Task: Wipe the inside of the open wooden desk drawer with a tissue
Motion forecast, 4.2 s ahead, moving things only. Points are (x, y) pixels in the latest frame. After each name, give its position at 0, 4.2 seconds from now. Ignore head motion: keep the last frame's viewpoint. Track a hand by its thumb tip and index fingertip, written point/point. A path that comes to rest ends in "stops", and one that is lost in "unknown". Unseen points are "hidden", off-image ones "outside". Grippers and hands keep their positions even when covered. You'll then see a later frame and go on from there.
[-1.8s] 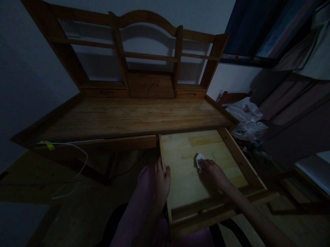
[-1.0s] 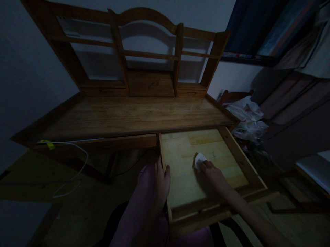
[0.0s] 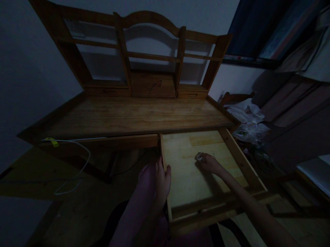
white tissue: (199, 158) (207, 163)
right hand: (201, 162)/(197, 160) (212, 169)/(206, 158)

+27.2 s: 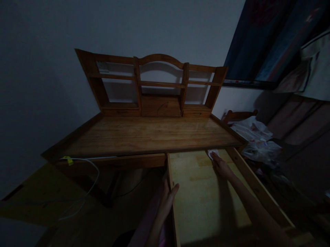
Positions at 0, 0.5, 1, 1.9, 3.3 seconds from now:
white tissue: (213, 154) (229, 162) (187, 157) (189, 159) (225, 151)
right hand: (215, 162)/(210, 154) (228, 169)/(226, 163) (193, 171)/(187, 157) (198, 171)/(188, 161) (215, 149)/(215, 151)

